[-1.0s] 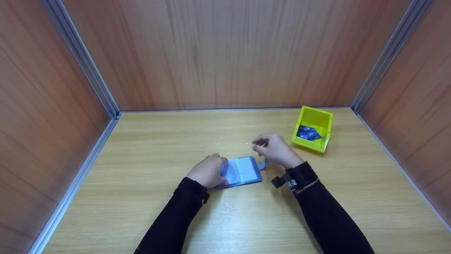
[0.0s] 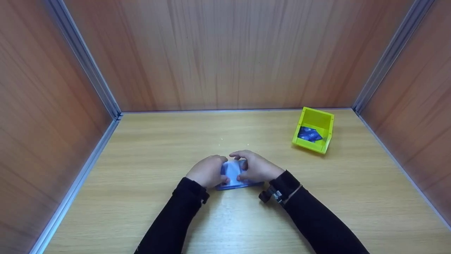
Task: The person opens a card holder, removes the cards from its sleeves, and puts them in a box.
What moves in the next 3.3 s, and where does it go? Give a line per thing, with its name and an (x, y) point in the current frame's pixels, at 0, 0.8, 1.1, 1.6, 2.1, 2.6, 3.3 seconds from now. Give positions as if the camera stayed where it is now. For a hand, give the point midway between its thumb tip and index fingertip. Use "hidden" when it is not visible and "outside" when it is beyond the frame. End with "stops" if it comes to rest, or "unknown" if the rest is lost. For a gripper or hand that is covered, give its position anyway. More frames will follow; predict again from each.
left hand: (224, 171) (222, 179) stops
right hand: (230, 167) (240, 160) (243, 161) (241, 161) (232, 165) (232, 164) (233, 159)

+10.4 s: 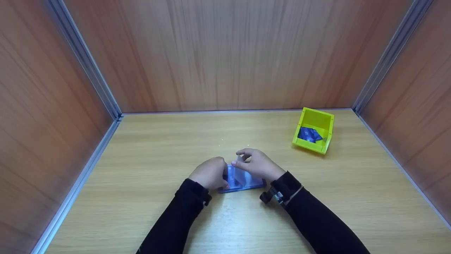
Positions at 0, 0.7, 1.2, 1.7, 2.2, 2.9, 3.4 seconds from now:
right hand: (231, 159) (244, 160) (244, 161) (236, 165) stops

